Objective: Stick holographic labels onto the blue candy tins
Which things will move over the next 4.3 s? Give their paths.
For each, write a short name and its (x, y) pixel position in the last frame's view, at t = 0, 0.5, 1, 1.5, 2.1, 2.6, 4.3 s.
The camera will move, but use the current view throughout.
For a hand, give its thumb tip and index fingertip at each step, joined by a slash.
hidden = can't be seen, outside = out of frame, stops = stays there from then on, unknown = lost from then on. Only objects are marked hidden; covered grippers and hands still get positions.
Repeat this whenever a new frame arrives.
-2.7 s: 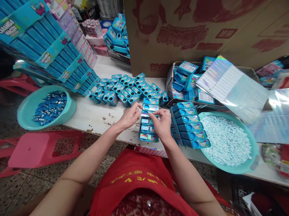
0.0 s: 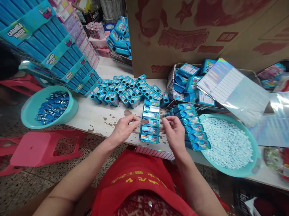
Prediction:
mostly used holographic label sheet: (154, 153) (154, 153) (154, 153) (154, 153) (149, 157) (135, 165) outside
holographic label strip: (148, 122) (147, 111) (150, 108) (151, 108) stops
left hand: (140, 122)/(139, 125) (142, 110)/(144, 107) (144, 109)/(141, 110) (136, 116)/(138, 113) (144, 157)/(147, 153) (113, 168)/(117, 166) (215, 105)/(217, 100)
right hand: (160, 120)/(162, 120) (150, 111)/(150, 116) (155, 106)/(159, 106) (162, 110)/(162, 111) (152, 157)/(151, 159) (164, 163)/(165, 144) unknown

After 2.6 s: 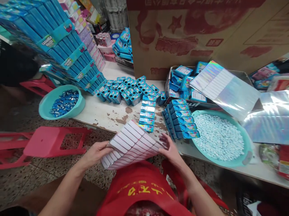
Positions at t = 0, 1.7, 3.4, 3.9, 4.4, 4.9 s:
mostly used holographic label sheet: (132, 146) outside stops
fuller holographic label sheet: (224, 89) (224, 89) (230, 81) (277, 196) (245, 195) outside
left hand: (114, 149)/(117, 149) (201, 99)/(203, 95) (232, 93)/(231, 94) (213, 163)/(229, 173) (238, 164)/(226, 137) (245, 186)/(232, 170)

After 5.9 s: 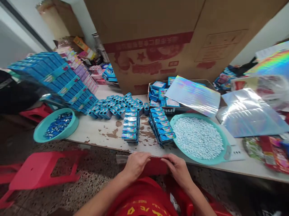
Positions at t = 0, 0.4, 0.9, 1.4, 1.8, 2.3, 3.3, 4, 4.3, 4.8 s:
fuller holographic label sheet: (147, 164) (133, 159) (129, 156) (124, 146) (124, 153) (131, 153) (138, 165) (138, 170) (139, 170) (132, 167)
left hand: (149, 158)/(150, 158) (134, 145)/(134, 150) (132, 143)/(133, 147) (115, 134)/(117, 139) (118, 138)/(119, 144) (120, 138)/(122, 143) (116, 155)/(114, 159) (120, 178)/(118, 166) (117, 178)/(118, 174) (114, 168)/(115, 164)
right hand: (162, 158)/(160, 159) (147, 147)/(144, 141) (146, 148)/(144, 142) (142, 145)/(148, 137) (139, 147)/(141, 149) (148, 146)/(143, 145) (166, 168)/(166, 169) (156, 170)/(157, 160) (157, 169)/(158, 163) (152, 166)/(152, 168)

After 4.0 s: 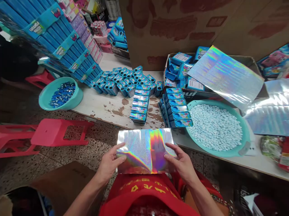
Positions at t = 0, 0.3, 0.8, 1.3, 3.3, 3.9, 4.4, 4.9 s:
fuller holographic label sheet: (145, 151) (146, 151) (139, 147) (144, 137) (139, 129) stops
holographic label strip: hidden hidden hidden hidden hidden (143, 106) (138, 91) (139, 88)
left hand: (127, 156)/(125, 143) (124, 155)/(124, 151) (121, 145)/(121, 142) (128, 131)/(127, 134) (150, 128)/(153, 128) (141, 102)/(142, 105) (138, 93)/(137, 91) (134, 84)/(135, 83)
right hand: (166, 154)/(166, 144) (167, 154)/(166, 146) (161, 149)/(160, 151) (161, 134)/(160, 136) (159, 139)/(158, 142) (145, 104)/(149, 109) (140, 90)/(145, 94) (142, 85)/(143, 87)

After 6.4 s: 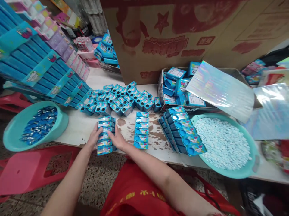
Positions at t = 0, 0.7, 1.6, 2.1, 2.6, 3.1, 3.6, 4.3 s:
fuller holographic label sheet: hidden (142, 158) (145, 159) (144, 162) (143, 165) (143, 165) (148, 162) (145, 161)
holographic label strip: hidden hidden hidden (143, 156) (139, 146) stops
left hand: (103, 127)/(101, 124) (157, 157)/(155, 158) (158, 154)/(160, 155) (140, 152)/(142, 152) (133, 143)/(135, 142) (132, 158)/(137, 148) (152, 157)/(151, 160) (152, 153)/(151, 156)

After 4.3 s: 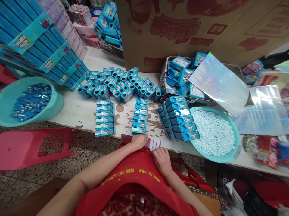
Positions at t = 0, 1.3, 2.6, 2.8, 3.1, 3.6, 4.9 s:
holographic label strip: hidden hidden (151, 144) (147, 137) (139, 119) (139, 118) (140, 117)
left hand: (147, 138)/(147, 141) (133, 124)/(134, 120) (149, 141)/(151, 140) (145, 136)/(144, 142) (134, 120)/(135, 119) (132, 117)/(132, 117) (141, 138)/(140, 142)
right hand: (153, 152)/(152, 153) (141, 121)/(147, 121) (154, 143)/(156, 146) (150, 134)/(152, 136) (142, 120)/(143, 122) (142, 116)/(148, 115) (146, 146)/(143, 140)

